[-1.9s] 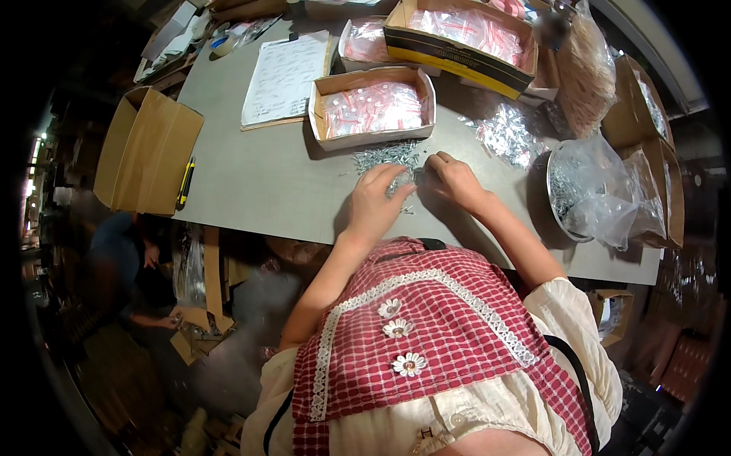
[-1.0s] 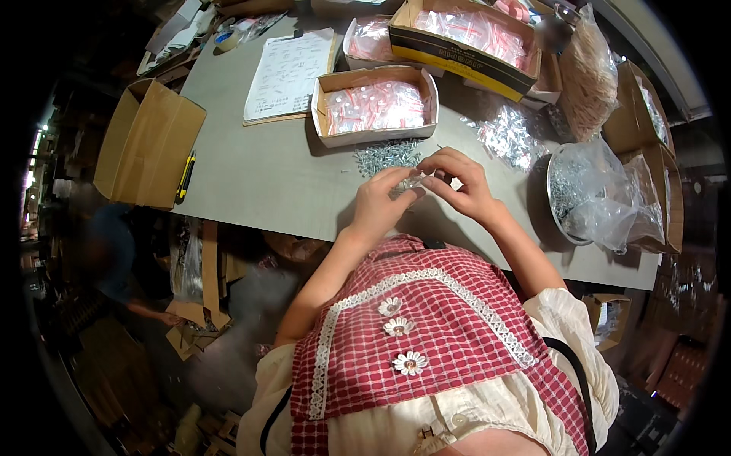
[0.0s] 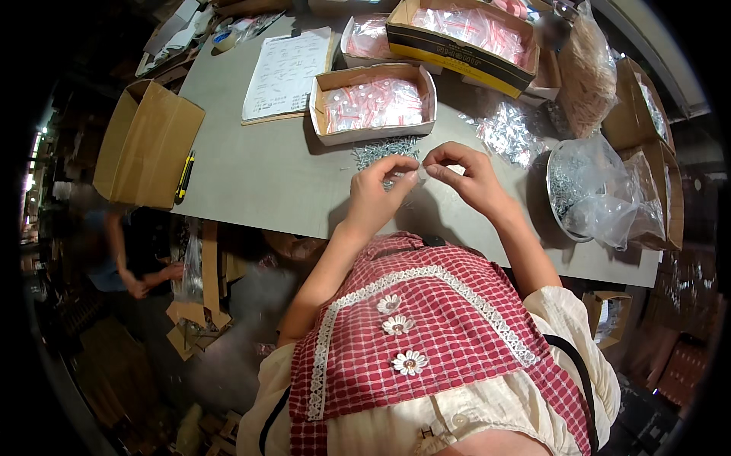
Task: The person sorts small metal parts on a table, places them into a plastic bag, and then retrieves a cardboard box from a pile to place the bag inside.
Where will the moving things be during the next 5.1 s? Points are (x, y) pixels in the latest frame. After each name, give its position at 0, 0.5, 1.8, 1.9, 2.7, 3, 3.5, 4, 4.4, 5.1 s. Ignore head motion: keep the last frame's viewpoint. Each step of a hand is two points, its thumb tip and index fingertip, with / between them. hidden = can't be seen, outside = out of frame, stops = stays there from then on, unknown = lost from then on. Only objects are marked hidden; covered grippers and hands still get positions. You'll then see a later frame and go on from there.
small clear zip bag: (419, 177) (420, 182) (419, 203) (418, 204) hidden hidden hidden hidden hidden hidden
left hand: (413, 176)/(414, 162) (414, 182)/(413, 177) (415, 185)/(415, 191) (415, 184)/(416, 190) (383, 252)/(383, 248) (390, 312)/(386, 304) (389, 326)/(383, 314) (361, 395)/(349, 389) (395, 418)/(388, 416) (377, 445)/(379, 445)
right hand: (432, 173)/(432, 166) (433, 179)/(430, 167) (434, 190)/(431, 198) (437, 189)/(435, 198) (438, 207)/(438, 203) (452, 195)/(444, 195) (536, 201)/(527, 202) (464, 191)/(458, 197) (314, 431)/(320, 428) outside/(305, 452)

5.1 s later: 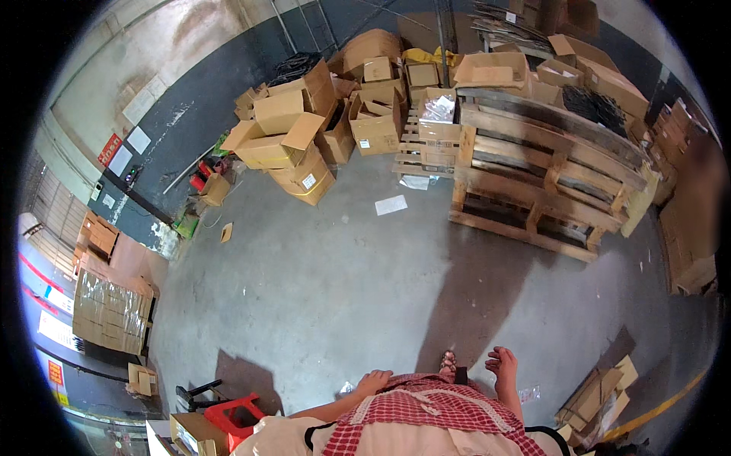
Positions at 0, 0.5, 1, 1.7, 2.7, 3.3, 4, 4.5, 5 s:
left hand: (388, 387)/(388, 374) (371, 313)/(370, 317) (353, 248)/(351, 256) (356, 151)/(353, 155) (368, 128)/(366, 133) (354, 130)/(355, 134) (359, 118)/(362, 122) (367, 117)/(369, 123) (365, 120)/(362, 124)
right hand: (501, 350)/(494, 350) (453, 282)/(456, 282) (459, 245)/(461, 247) (429, 154)/(428, 158) (384, 131)/(388, 139) (378, 138)/(381, 146) (400, 118)/(402, 122) (421, 100)/(422, 104) (495, 75)/(501, 67)

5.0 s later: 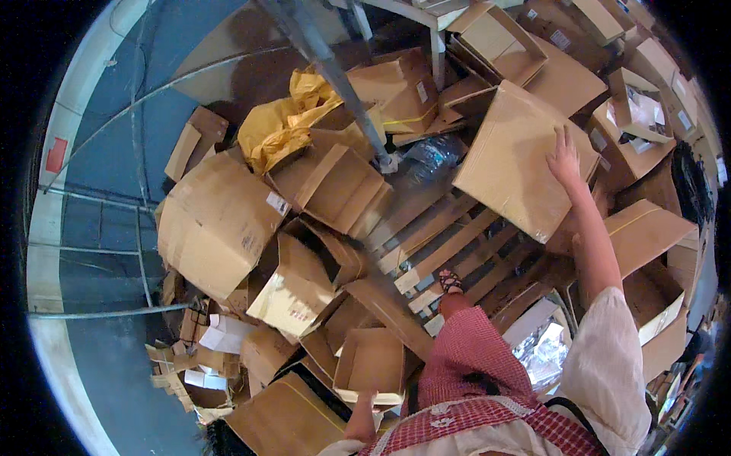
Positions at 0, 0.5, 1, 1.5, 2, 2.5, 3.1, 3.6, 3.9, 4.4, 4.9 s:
small shallow cardboard box: (371, 365) (379, 364) (380, 356) (381, 357) (387, 354) stops
large cardboard box with flaps: (525, 157) (526, 158) (525, 162) (468, 191) (449, 217) (448, 217) (456, 211) (435, 229) stops
square open-top cardboard box: (340, 188) (340, 188) (340, 188) (340, 188) (340, 188) (340, 188) (340, 188) (340, 188) (340, 188) (340, 188) (327, 172)
left hand: (379, 391)/(378, 393) (379, 381)/(377, 382) (374, 369)/(371, 368) (373, 360)/(372, 360) (391, 329)/(383, 331) (455, 280)/(459, 260) (431, 279)/(430, 275) (372, 315)/(375, 305) (337, 249)/(333, 238) (308, 204)/(305, 197) (292, 179)/(290, 180)
right hand: (550, 158)/(556, 130) (531, 183)/(533, 157) (578, 147)/(591, 149) (486, 250)/(489, 235) (480, 265)/(478, 260) (478, 239)/(475, 239) (551, 207)/(546, 204) (485, 261)/(494, 251) (466, 302)/(472, 291) (499, 315)/(501, 310) (492, 314)/(499, 307)

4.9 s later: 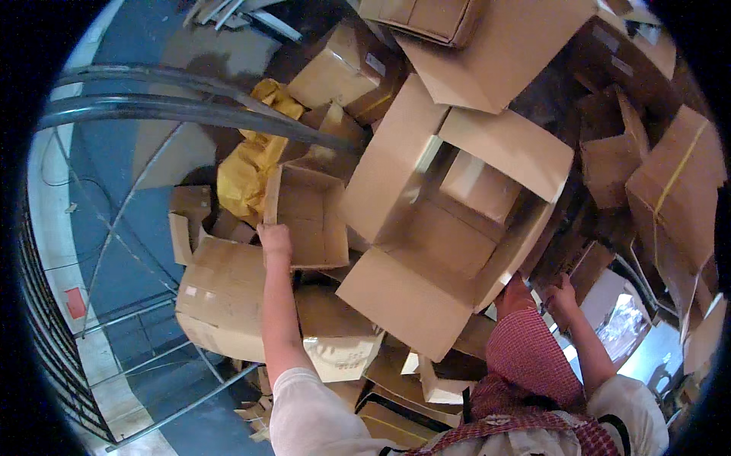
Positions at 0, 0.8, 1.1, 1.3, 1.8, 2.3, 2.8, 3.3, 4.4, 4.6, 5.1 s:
square open-top cardboard box: (308, 217) outside outside outside hidden hidden hidden hidden hidden hidden hidden
left hand: (280, 237)/(279, 238) outside outside (579, 453)/(599, 444) outside (657, 431)/(657, 427) unknown
right hand: (549, 288)/(555, 275) outside/(557, 455) outside/(598, 445) outside/(613, 453) outside unknown

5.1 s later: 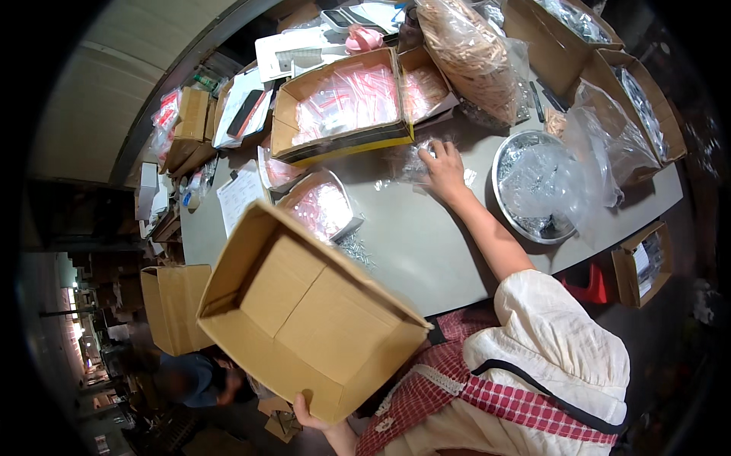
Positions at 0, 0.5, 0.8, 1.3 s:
square open-top cardboard box: (311, 310) (360, 279) (388, 267) (336, 294)
bunch of small bags of metal parts: (420, 162) (464, 156) (385, 315) (377, 329)
left hand: (296, 398)/(297, 371) (314, 351)/(302, 322) (350, 344)/(333, 303) (332, 385)/(321, 355)
right hand: (419, 175)/(420, 156) (451, 153)/(446, 136) (389, 324)/(373, 293) (432, 147)/(429, 138)

